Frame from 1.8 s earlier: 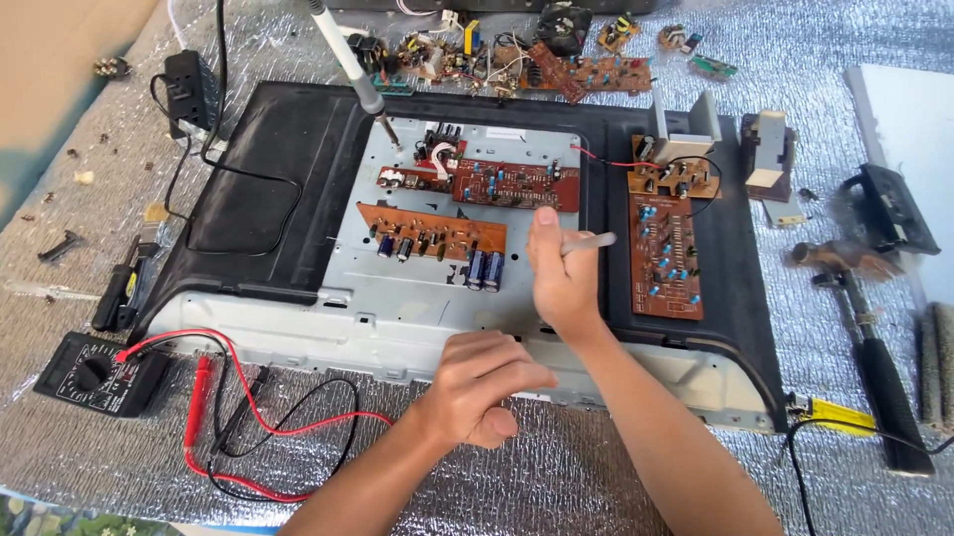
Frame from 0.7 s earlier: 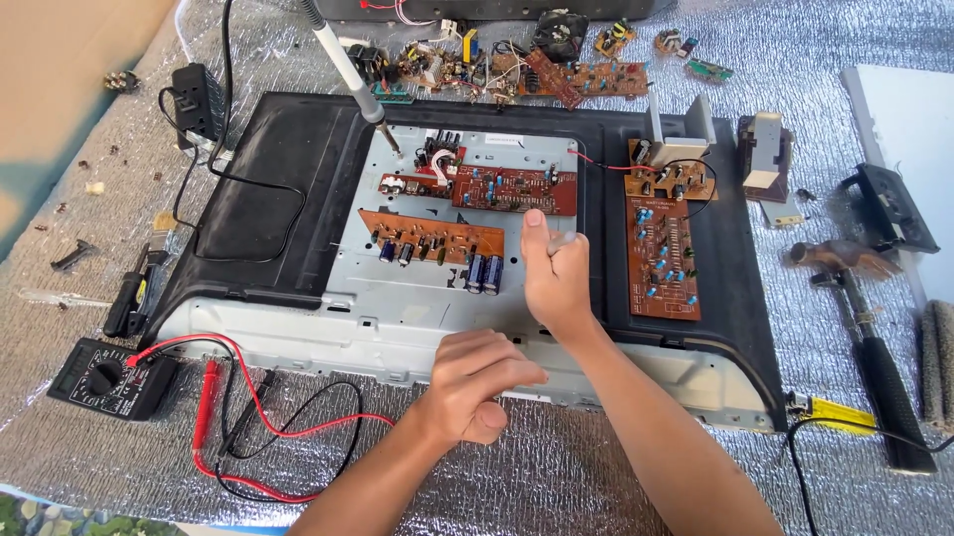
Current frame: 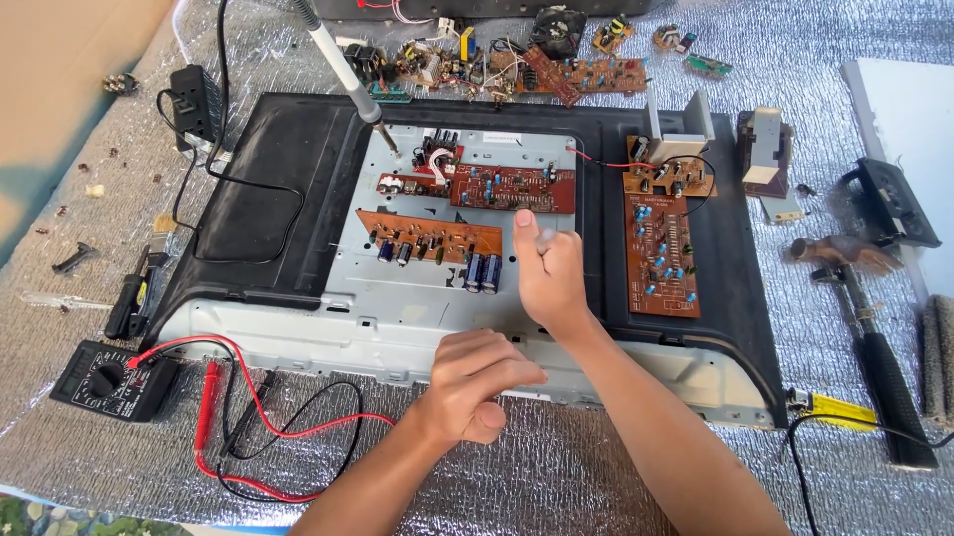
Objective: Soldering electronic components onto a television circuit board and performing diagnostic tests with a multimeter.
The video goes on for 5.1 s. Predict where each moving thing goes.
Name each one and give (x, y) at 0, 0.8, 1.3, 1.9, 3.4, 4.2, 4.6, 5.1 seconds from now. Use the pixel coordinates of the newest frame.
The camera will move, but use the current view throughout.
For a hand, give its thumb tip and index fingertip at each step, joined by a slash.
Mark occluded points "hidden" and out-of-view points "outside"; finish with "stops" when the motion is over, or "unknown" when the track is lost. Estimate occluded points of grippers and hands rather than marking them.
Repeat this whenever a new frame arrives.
long translucent gray glue stick: (546, 241) (561, 243) (552, 242) (564, 232) (604, 212) (691, 168) (652, 196) (594, 208)
left hand: (494, 421)/(539, 380) (497, 425)/(541, 383) (495, 423)/(540, 381) (498, 425)/(539, 381) (560, 365)/(562, 339) (546, 346)/(563, 332) (555, 345)/(564, 341) (549, 340)/(557, 338)
right hand: (520, 218)/(541, 276) (530, 215)/(548, 272) (524, 217)/(542, 274) (525, 213)/(543, 272) (555, 197)/(569, 261) (625, 165)/(638, 168) (606, 167)/(604, 235) (548, 190)/(563, 254)

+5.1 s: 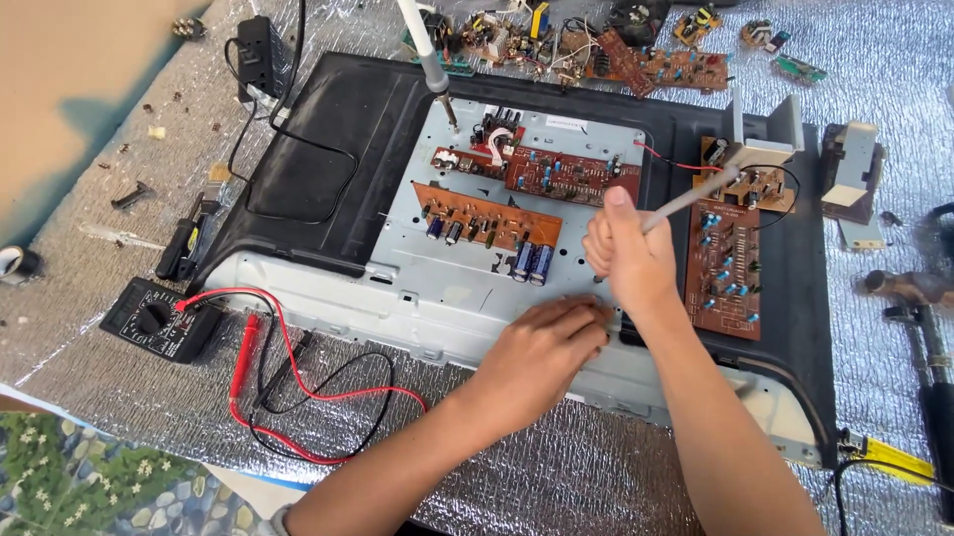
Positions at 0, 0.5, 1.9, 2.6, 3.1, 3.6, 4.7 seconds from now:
long translucent gray glue stick: (668, 211) (672, 218) (732, 244) (698, 217) (708, 186) (686, 187) (684, 202)
left hand: (597, 344)/(605, 343) (596, 348)/(608, 342) (601, 342)/(580, 344) (578, 327)/(570, 309) (576, 339)/(566, 318) (579, 346)/(577, 326) (575, 348)/(573, 331)
right hand: (619, 187)/(624, 256) (620, 188)/(628, 257) (646, 225)/(647, 309) (592, 295)/(621, 320) (584, 283)/(626, 324) (579, 297)/(639, 331) (580, 295)/(616, 336)

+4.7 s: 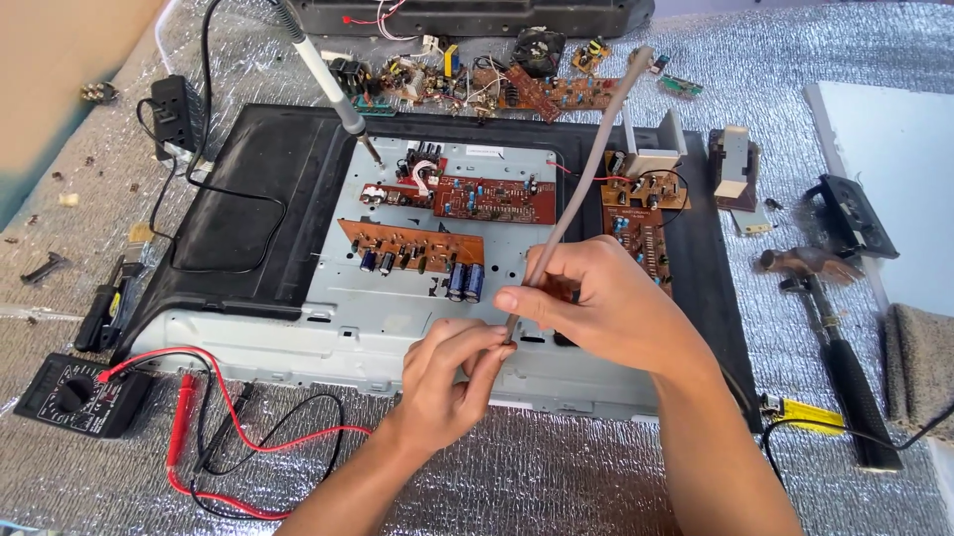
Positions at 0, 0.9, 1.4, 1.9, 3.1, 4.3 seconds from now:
long translucent gray glue stick: (575, 203) (534, 224) (531, 223) (539, 221) (519, 225) (541, 223)
left hand: (506, 347)/(499, 331) (515, 384)/(519, 400) (498, 384)/(497, 377) (498, 379)/(483, 388) (489, 389)/(479, 382) (467, 374)/(447, 374)
right hand: (497, 296)/(535, 329) (493, 314)/(526, 342) (486, 323)/(505, 347) (485, 319)/(511, 345) (475, 324)/(494, 347) (476, 314)/(502, 346)

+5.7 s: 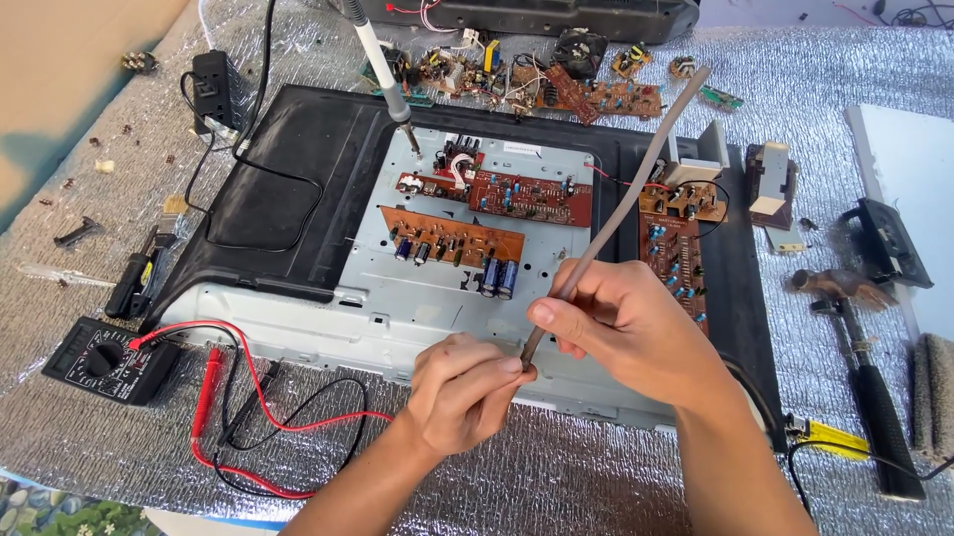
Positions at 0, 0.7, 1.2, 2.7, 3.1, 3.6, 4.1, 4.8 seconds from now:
long translucent gray glue stick: (617, 217) (607, 217) (591, 212) (634, 188) (629, 207) (688, 203) (679, 209) (678, 217)
left hand: (525, 370)/(512, 362) (519, 376)/(503, 373) (522, 368)/(506, 361) (532, 363)/(524, 340) (534, 364)/(516, 347) (516, 331)/(497, 303) (516, 317)/(496, 279) (508, 324)/(504, 286)
right hand: (535, 307)/(564, 344) (528, 312)/(555, 349) (525, 308)/(549, 346) (545, 297)/(565, 330) (545, 301)/(562, 335) (571, 276)/(575, 309) (547, 289)/(556, 295) (549, 302)/(555, 310)

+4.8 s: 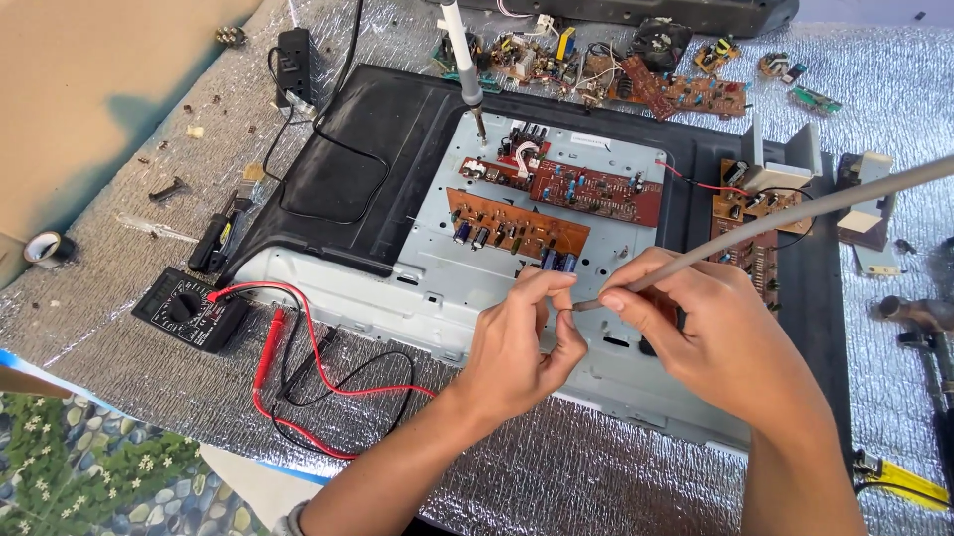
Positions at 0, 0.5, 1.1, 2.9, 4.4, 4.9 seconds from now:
long translucent gray glue stick: (768, 225) (768, 199) (678, 195) (890, 358) stops
orange circuit board with large blue capacitors: (517, 229) (517, 229) (517, 229) (517, 229) (545, 248) (528, 273)
left hand: (564, 319)/(566, 280) (582, 322)/(567, 278) (581, 330)/(577, 276) unknown
right hand: (611, 301)/(616, 310) (618, 291)/(620, 297) (606, 302)/(614, 304) (751, 474)/(752, 520) (596, 266)/(610, 239) (584, 249)/(591, 235)

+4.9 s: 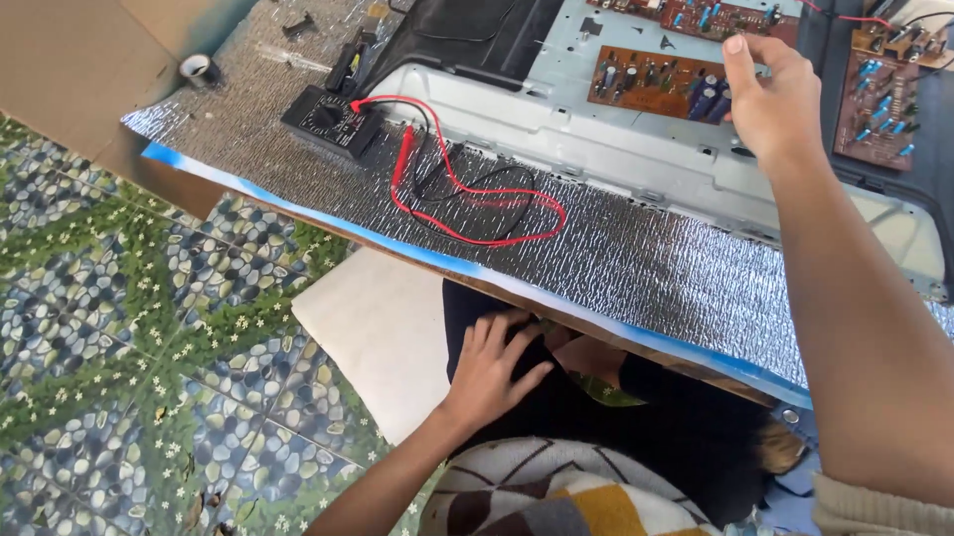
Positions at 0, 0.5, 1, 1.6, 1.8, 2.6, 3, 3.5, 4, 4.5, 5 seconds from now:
orange circuit board with large blue capacitors: (662, 85) (663, 90) (663, 90) (663, 90) (663, 90) (647, 64) (651, 34) (639, 38) stops
left hand: (550, 362)/(538, 327) (584, 327)/(551, 290) (521, 375)/(519, 366) (538, 402)/(513, 343) (635, 465)/(636, 405) outside (647, 54)/outside (628, 79)/outside (623, 85)/outside (621, 76)/outside (624, 68)/(610, 5)
right hand: (735, 42)/(733, 44) (799, 209)/(802, 194) (823, 280)/(836, 275) (830, 248)/(837, 241) (812, 142)/(829, 125) (681, 116)/(698, 79) (678, 72)/(699, 33) outside outside outside outside

